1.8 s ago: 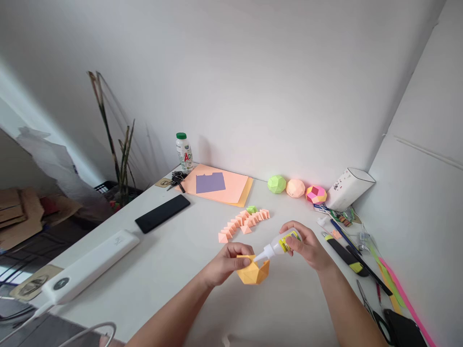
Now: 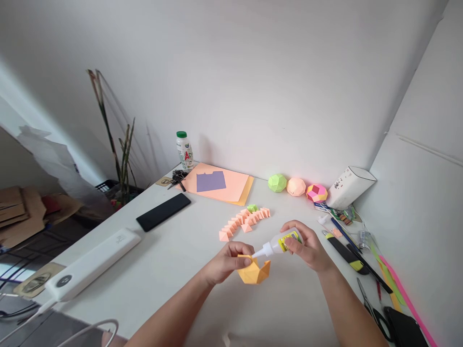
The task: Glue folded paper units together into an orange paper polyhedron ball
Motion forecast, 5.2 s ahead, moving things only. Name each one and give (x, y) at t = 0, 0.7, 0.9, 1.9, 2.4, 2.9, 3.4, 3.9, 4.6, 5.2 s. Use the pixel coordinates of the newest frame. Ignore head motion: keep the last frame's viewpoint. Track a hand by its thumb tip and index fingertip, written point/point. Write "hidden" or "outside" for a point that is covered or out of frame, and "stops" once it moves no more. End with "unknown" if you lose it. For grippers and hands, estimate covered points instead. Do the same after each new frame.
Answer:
orange partial paper polyhedron: (253, 272) (252, 271) (252, 273) (253, 275) (249, 272) (249, 271) (248, 262) stops
white glue bottle with yellow label: (281, 243) (283, 240) (284, 234) (279, 232) (286, 234) stops
folded peach paper unit: (247, 227) (247, 227) (247, 227) (247, 227) (245, 227) (248, 228) (258, 247) stops
left hand: (251, 262)/(247, 267) (250, 262)/(246, 267) (248, 263)/(244, 267) (253, 265)/(250, 269) (249, 260)/(246, 265) (248, 259)/(244, 265) (243, 252)/(237, 259) (245, 250)/(239, 257) (249, 254)/(241, 261) (248, 254)/(242, 260)
right hand: (286, 238)/(283, 234) (289, 234)/(286, 230) (292, 226)/(289, 227) (278, 237)/(281, 231) (251, 229)/(249, 227) (250, 230)/(251, 235) (260, 245)/(261, 247) (254, 244)/(255, 246) (256, 239)/(258, 248) (257, 241)/(261, 249)

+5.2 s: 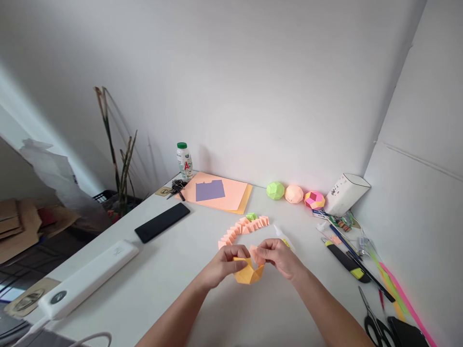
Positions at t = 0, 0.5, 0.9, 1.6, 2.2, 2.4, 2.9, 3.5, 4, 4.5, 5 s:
orange partial paper polyhedron: (248, 274) (248, 275) (249, 274) (247, 272) (247, 274) (247, 273) (246, 276) (247, 273) (248, 259) (249, 253) (244, 245)
left hand: (247, 264)/(241, 269) (247, 264)/(241, 270) (247, 265)/(242, 270) (246, 263)/(241, 268) (247, 264)/(243, 268) (247, 263)/(243, 269) (248, 264)/(243, 269) (249, 266)/(248, 267) (237, 238)/(241, 233) (242, 237)/(254, 241) (233, 230)/(251, 236)
right hand: (256, 250)/(260, 258) (254, 254)/(258, 260) (253, 256)/(256, 263) (252, 257)/(257, 265) (252, 260)/(258, 266) (252, 261)/(257, 265) (248, 263)/(254, 267) (248, 259)/(257, 267) (250, 252)/(259, 260) (254, 243)/(257, 254) (251, 250)/(255, 252)

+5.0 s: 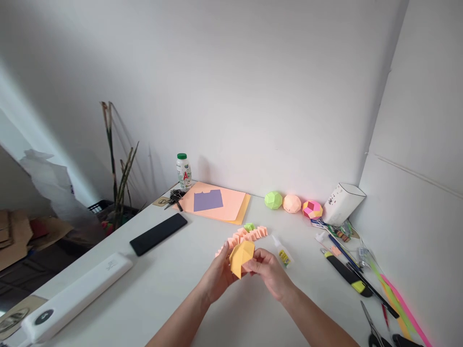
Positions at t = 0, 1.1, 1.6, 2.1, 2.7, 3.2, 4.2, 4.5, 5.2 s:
orange partial paper polyhedron: (242, 256) (245, 251) (241, 252) (234, 250) stops
white glue bottle with yellow label: (283, 254) (283, 254) (283, 254) (283, 252) (274, 256) (269, 260) (265, 264) (267, 258) (264, 263)
left hand: (230, 241)/(249, 248) (244, 256)/(249, 256) (247, 261)/(248, 262) (241, 253)/(240, 253) stops
right hand: (248, 262)/(253, 264) (247, 260)/(252, 265) (245, 266)/(249, 270) (279, 255)/(281, 244) (280, 264)/(269, 250) (274, 268)/(263, 255) (273, 271)/(261, 260) (273, 266)/(262, 253) (272, 270)/(260, 257)

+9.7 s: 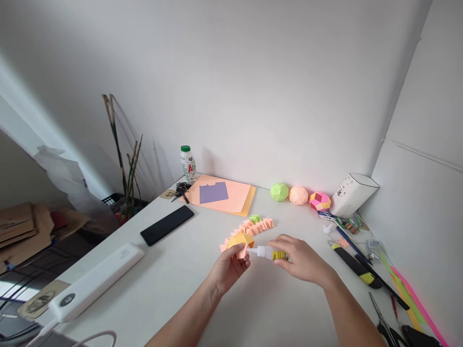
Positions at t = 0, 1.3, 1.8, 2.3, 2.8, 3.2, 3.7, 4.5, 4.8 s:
orange partial paper polyhedron: (240, 241) (208, 222) (215, 223) (239, 237) stops
white glue bottle with yellow label: (271, 253) (290, 252) stops
folded peach paper unit: (243, 252) (209, 231) (216, 231) (241, 247) stops
folded peach paper unit: (224, 248) (224, 248) (230, 244) (257, 259) (255, 258) stops
left hand: (244, 245)/(243, 245) (207, 225)/(203, 235) (214, 226)/(209, 237) (240, 241)/(240, 243) (242, 242)/(244, 246) (242, 243)/(244, 246) (242, 243)/(244, 246) (242, 242)/(239, 252) (242, 242)/(240, 249)
right hand: (278, 260)/(266, 247) (250, 251)/(243, 244) (233, 247)/(232, 252) (256, 248)/(257, 255) (255, 248)/(256, 250) stops

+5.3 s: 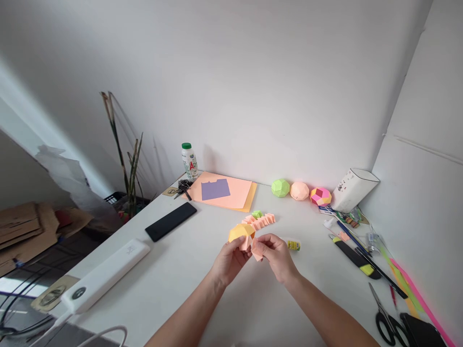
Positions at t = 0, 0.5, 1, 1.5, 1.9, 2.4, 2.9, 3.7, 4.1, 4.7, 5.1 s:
white glue bottle with yellow label: (293, 245) (293, 245) (293, 245) (293, 245) (293, 245) (293, 245) (293, 245) (293, 245) (290, 242) (287, 239) (281, 246)
folded peach paper unit: (257, 250) (256, 250) (256, 250) (256, 250) (257, 250) (257, 251) (256, 251) (256, 254) (252, 258) (250, 255) (252, 258)
left hand: (245, 236)/(245, 242) (245, 236)/(244, 245) (246, 237)/(251, 238) (249, 238)/(256, 241) (249, 239)/(256, 248) (253, 242)/(259, 249) (253, 243)/(259, 244) (257, 248)/(260, 248) (252, 251)/(254, 247) (250, 248)/(249, 251) (253, 251)/(255, 245)
right hand: (257, 242)/(258, 244) (257, 243)/(257, 244) (257, 242)/(257, 244) (256, 243)/(257, 244) (256, 243)/(258, 244) (258, 243)/(260, 244) (259, 242)/(261, 244) (257, 244)/(260, 246) (270, 242)/(268, 241) (294, 246)/(286, 237) (290, 252)/(278, 244)

